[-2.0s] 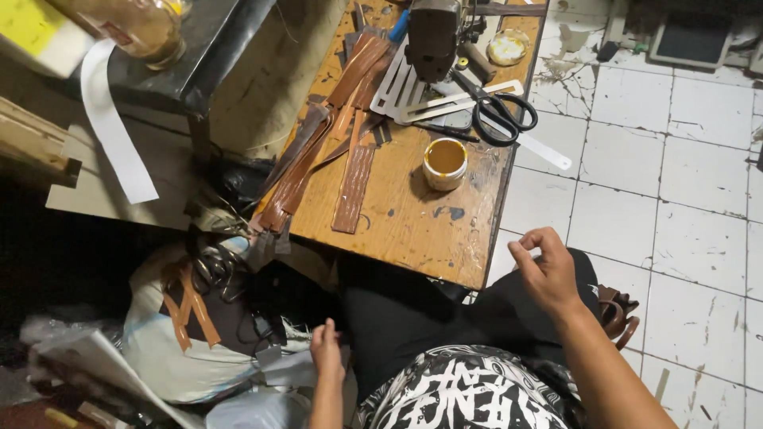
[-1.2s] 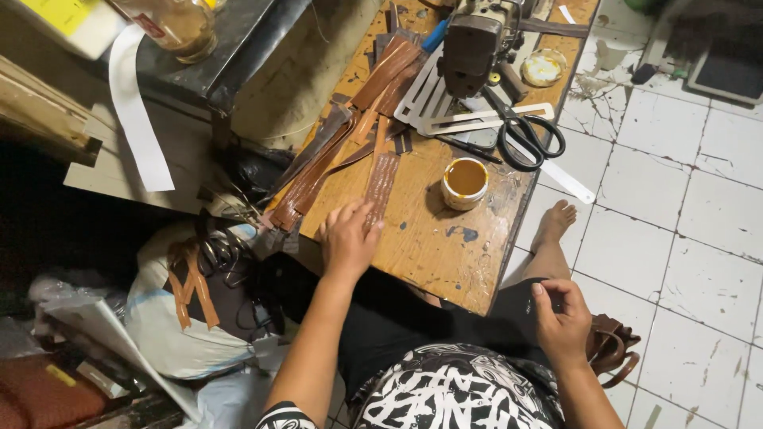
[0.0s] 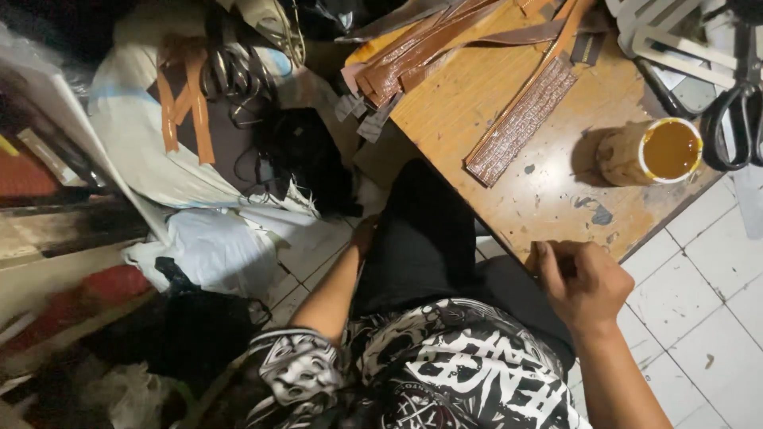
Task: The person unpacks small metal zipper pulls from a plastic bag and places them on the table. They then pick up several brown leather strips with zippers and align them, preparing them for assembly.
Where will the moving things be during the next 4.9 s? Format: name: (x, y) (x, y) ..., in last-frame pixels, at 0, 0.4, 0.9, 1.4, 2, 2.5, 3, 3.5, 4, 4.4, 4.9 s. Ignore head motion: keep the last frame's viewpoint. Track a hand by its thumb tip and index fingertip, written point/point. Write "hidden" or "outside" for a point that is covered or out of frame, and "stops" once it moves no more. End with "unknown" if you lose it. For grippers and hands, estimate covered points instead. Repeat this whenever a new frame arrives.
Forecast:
translucent plastic bag with white wrapping: hidden hidden hidden hidden hidden hidden (285, 199) (474, 125) (486, 136) (474, 144) (480, 150)
left hand: (369, 249)/(380, 229) (396, 215)/(413, 205) (546, 133)/(559, 149) (468, 166)/(474, 179) (440, 212)/(439, 218) (348, 224)/(344, 223) (265, 176)/(264, 170) (458, 115)/(462, 88) (475, 167)/(454, 137) (436, 166)/(466, 146) (436, 168)/(443, 161)
right hand: (547, 246)/(557, 255) (538, 247)/(537, 262) (575, 234)/(570, 250) (537, 233)/(563, 216) (525, 227)/(582, 204) (545, 216)/(589, 193) (499, 256)/(499, 242) (499, 169)/(503, 150) (496, 201)/(516, 192) (475, 189)/(480, 159) (476, 203)/(488, 173)

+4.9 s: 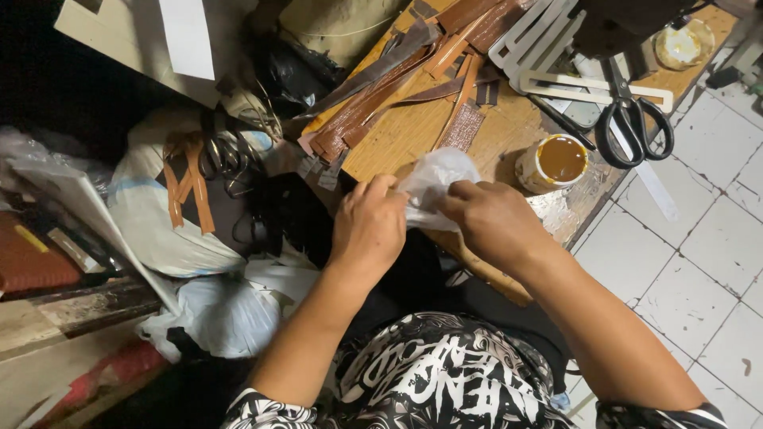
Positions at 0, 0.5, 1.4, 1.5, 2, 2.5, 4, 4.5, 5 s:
translucent plastic bag with white wrapping: (436, 187) (461, 197) (481, 217) (482, 218) (464, 224) (466, 216) (480, 220) (477, 208) (481, 211)
left hand: (402, 207)/(407, 200) (439, 209)/(443, 206) (446, 243)/(467, 200) (449, 249)/(474, 197) (442, 226)/(460, 207) (442, 223)/(458, 216) (441, 246)/(468, 193) (442, 244)/(453, 203) (449, 243)/(455, 201)
right hand: (444, 231)/(449, 204) (478, 238)/(475, 219) (489, 248)/(489, 222) (486, 248)/(474, 228) (486, 253)/(495, 239) (485, 241)/(485, 227) (490, 251)/(490, 243) (458, 247)/(465, 236) (489, 235)/(477, 215)

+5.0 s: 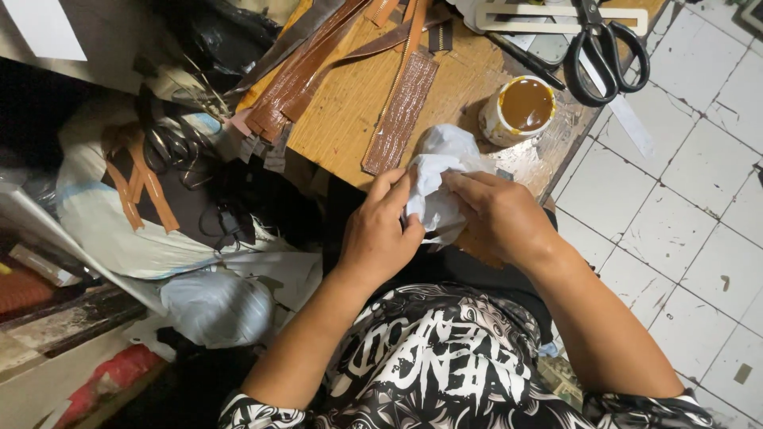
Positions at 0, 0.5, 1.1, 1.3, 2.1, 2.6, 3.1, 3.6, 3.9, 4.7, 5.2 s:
small gold zipper pulls: hidden (507, 171) (523, 167) stops
right hand: (454, 204)/(439, 184) (522, 178)/(528, 164) (542, 160)/(538, 148) (547, 178)/(533, 152) (432, 210)/(431, 198) (442, 201)/(432, 189) (437, 202)/(434, 195) (548, 161)/(555, 129) (561, 164)/(564, 131) (436, 205)/(437, 198) (438, 217)/(437, 204)

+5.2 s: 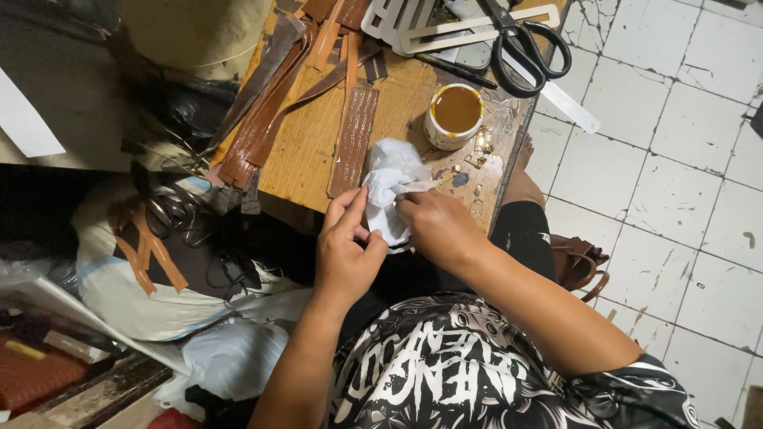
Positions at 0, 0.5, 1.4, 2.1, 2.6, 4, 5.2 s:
translucent plastic bag with white wrapping: (392, 189) (395, 192) (396, 204) (380, 201) (386, 199) (406, 205) (398, 198)
small gold zipper pulls: hidden hidden (444, 211) (471, 197) hidden hidden hidden
left hand: (373, 236)/(364, 184) (375, 240)/(367, 190) (367, 242)/(355, 195) (358, 238)/(338, 194) (365, 234)/(347, 187) (389, 222)/(376, 192) (376, 221)/(374, 189)
right hand: (408, 225)/(405, 213) (408, 217)/(409, 214) (447, 214)/(446, 207) (484, 192)/(483, 183) (456, 211)/(455, 200) (432, 182)/(418, 168) (405, 221)/(407, 188)

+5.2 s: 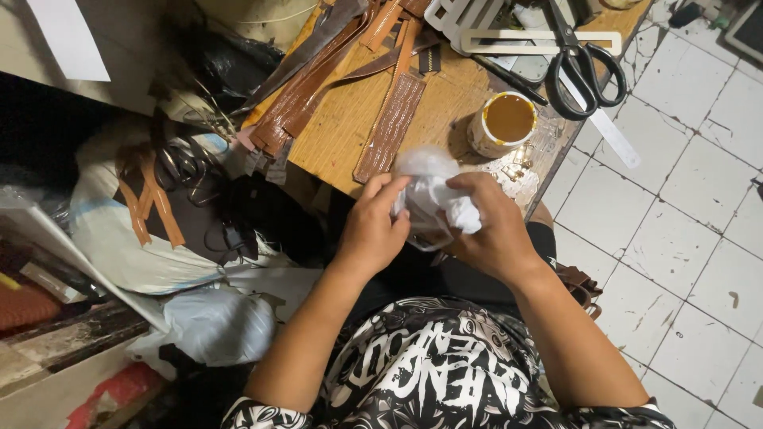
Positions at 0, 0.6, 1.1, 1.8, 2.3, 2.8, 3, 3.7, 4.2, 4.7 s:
translucent plastic bag with white wrapping: (433, 197) (434, 188) (441, 197) (436, 191) (436, 184) stops
left hand: (404, 215)/(409, 183) (418, 194)/(407, 182) (435, 233)/(419, 193) (412, 220)/(400, 206) (397, 200)/(396, 198) (388, 195)/(388, 197) (383, 195)/(384, 199) (389, 204)/(391, 200) (400, 202)/(395, 191) (396, 193)/(393, 189)
right hand: (437, 221)/(448, 188) (421, 248)/(421, 246) (450, 229)/(440, 223) (445, 238)/(444, 230) (440, 237)/(444, 215) (443, 225)/(437, 213) (441, 243)/(443, 237) (434, 249)/(418, 213) (441, 260)/(425, 226) (440, 264)/(436, 233)

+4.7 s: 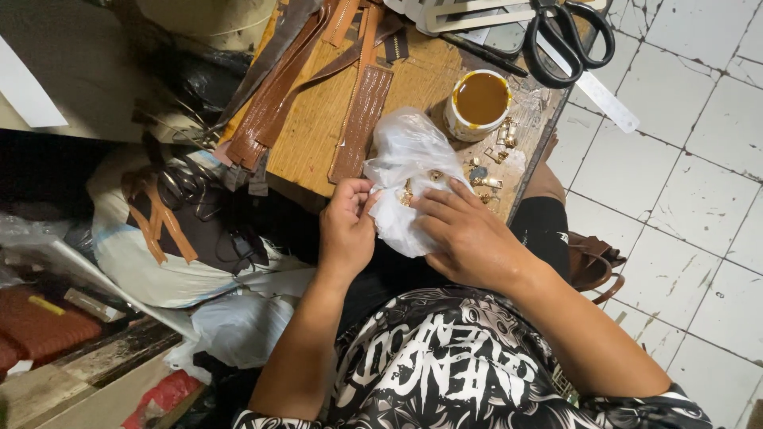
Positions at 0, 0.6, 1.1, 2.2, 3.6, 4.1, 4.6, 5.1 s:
left hand: (374, 191)/(372, 188) (374, 192)/(373, 187) (385, 189)/(380, 176) (415, 199)/(400, 168) (419, 200)/(405, 195) (410, 210)/(407, 179) stops
right hand: (428, 259)/(419, 229) (430, 259)/(419, 233) (446, 225)/(438, 202) (435, 246)/(428, 225) (458, 190)/(446, 178) (426, 179)/(426, 181) (431, 187)/(431, 183) (518, 144)/(523, 121)

